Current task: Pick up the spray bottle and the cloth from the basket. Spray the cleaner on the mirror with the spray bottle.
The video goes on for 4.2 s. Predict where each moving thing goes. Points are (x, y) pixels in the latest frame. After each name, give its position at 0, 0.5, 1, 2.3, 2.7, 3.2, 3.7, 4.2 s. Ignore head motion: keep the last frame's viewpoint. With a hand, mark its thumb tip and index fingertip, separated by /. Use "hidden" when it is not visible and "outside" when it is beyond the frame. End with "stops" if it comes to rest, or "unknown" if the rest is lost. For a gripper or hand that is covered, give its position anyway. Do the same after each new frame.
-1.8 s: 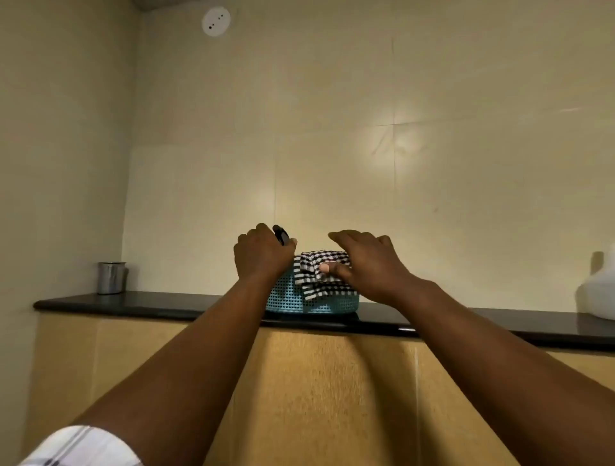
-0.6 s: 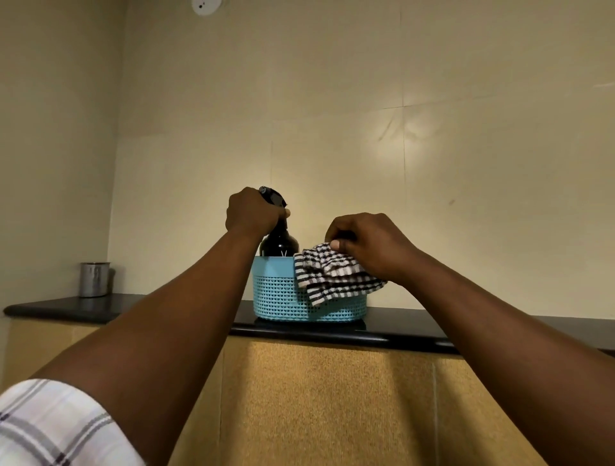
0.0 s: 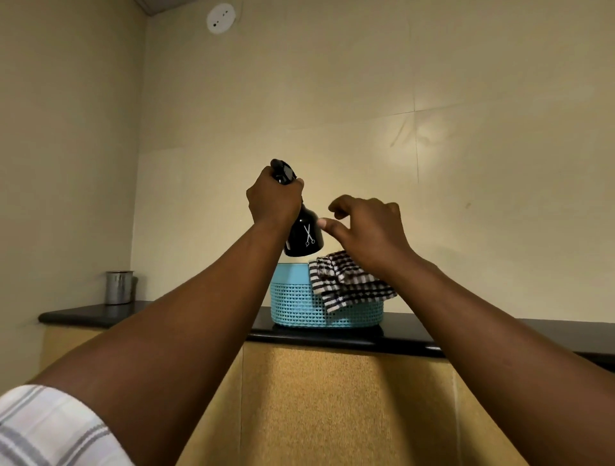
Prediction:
black spray bottle: (301, 223) (303, 196) (286, 194) (23, 210) hidden hidden hidden hidden
black and white checkered cloth: (346, 282) (346, 282) (346, 282) (233, 191) outside hidden hidden hidden
left hand: (297, 177)/(289, 174) (315, 141)/(298, 164) (306, 166)/(299, 168) (21, 132)/outside unknown
right hand: (318, 214)/(330, 204) (284, 225)/(310, 196) (314, 240)/(324, 224) (295, 183)/(278, 181) outside unknown

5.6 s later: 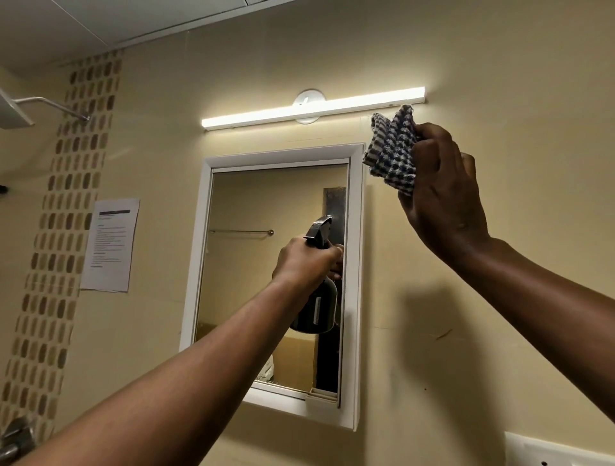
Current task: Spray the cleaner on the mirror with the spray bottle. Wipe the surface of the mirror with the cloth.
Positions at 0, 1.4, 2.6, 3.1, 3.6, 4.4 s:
black spray bottle: (318, 291) (208, 279) outside (284, 407) (215, 385) (208, 372)
black and white checkered cloth: (393, 151) (354, 173) (335, 176) (360, 179) (343, 189) (325, 290)
left hand: (341, 245)/(341, 248) (227, 232)/(211, 237) (311, 411)/(295, 402) (312, 340)/(299, 345) (237, 320)/(225, 323) (229, 313)/(221, 315)
right hand: (402, 179)/(410, 150) (367, 195)/(371, 172) (350, 196)/(351, 175) (377, 202)/(378, 180) (358, 199)/(356, 176) (312, 322)/(323, 273)

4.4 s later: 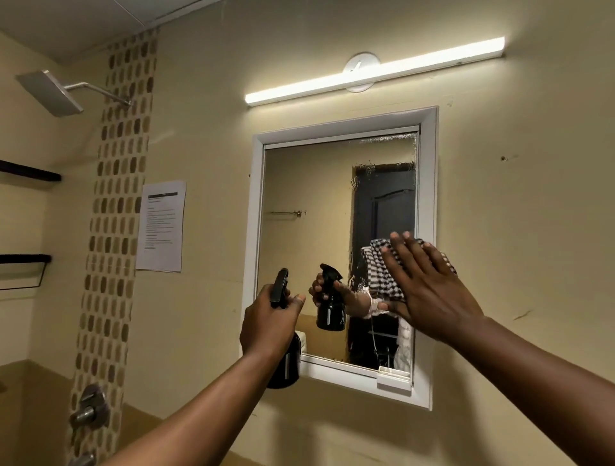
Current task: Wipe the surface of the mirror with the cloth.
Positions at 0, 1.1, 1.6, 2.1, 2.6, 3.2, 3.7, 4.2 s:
black spray bottle: (285, 349) (294, 320) (266, 324) (249, 335) (254, 342) (245, 362) (283, 352) (295, 353)
black and white checkered cloth: (396, 268) (373, 157) (311, 164) (285, 178) (277, 242) (286, 324) (358, 337) (388, 321)
left hand: (301, 291)/(292, 293) (307, 269)/(297, 271) (281, 273)/(272, 275) (263, 283)/(251, 283) (265, 291)/(255, 295) (258, 305)/(247, 310) (296, 299)/(282, 297) (310, 301)/(299, 303)
right hand: (384, 301)/(392, 251) (354, 166)/(370, 130) (290, 174)/(293, 137) (264, 191)/(266, 157) (261, 261)/(255, 227) (279, 353)/(258, 322) (365, 363)/(339, 345) (401, 341)/(369, 311)

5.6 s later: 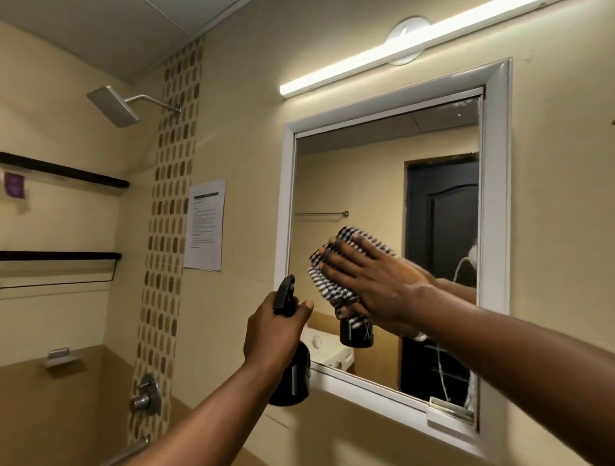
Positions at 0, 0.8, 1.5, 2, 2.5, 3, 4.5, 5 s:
black spray bottle: (292, 360) (285, 366) (330, 384) (360, 383) (428, 439) (485, 437) (455, 159) (393, 152)
black and white checkered cloth: (344, 271) (309, 266) (400, 386) (439, 301) (499, 180) (543, 98) (607, 9) (588, 27)
left hand: (311, 296)/(300, 290) (304, 299)/(296, 299) (347, 317)/(339, 319) (384, 313)/(375, 311) (461, 355)/(454, 348) (510, 343)/(493, 339) (505, 100)/(485, 119) (427, 101)/(417, 119)
right hand: (339, 304)/(320, 260) (303, 290)/(285, 253) (413, 410)/(382, 395) (457, 324)/(422, 302) (508, 199)/(493, 149) (550, 119)/(554, 53) outside (600, 46)/outside

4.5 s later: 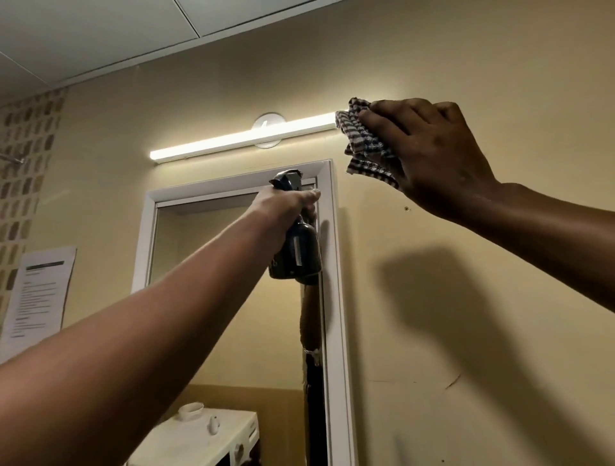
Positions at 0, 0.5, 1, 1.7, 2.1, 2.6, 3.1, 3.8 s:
black spray bottle: (294, 237) (245, 228) (161, 249) (98, 297) (51, 429) outside outside outside
black and white checkered cloth: (367, 142) (361, 151) (322, 160) (291, 176) (267, 180) (257, 184) (253, 194) (261, 210)
left hand: (322, 193)/(314, 205) (270, 187)/(265, 200) (185, 210)/(178, 214) (131, 253)/(122, 261) (101, 361)/(94, 361) outside outside outside
right hand: (375, 152)/(369, 107) (370, 164)/(363, 118) (334, 174)/(323, 127) (301, 190)/(293, 145) (275, 193)/(270, 146) (268, 193)/(261, 144) (263, 204)/(250, 157) (272, 219)/(259, 172)

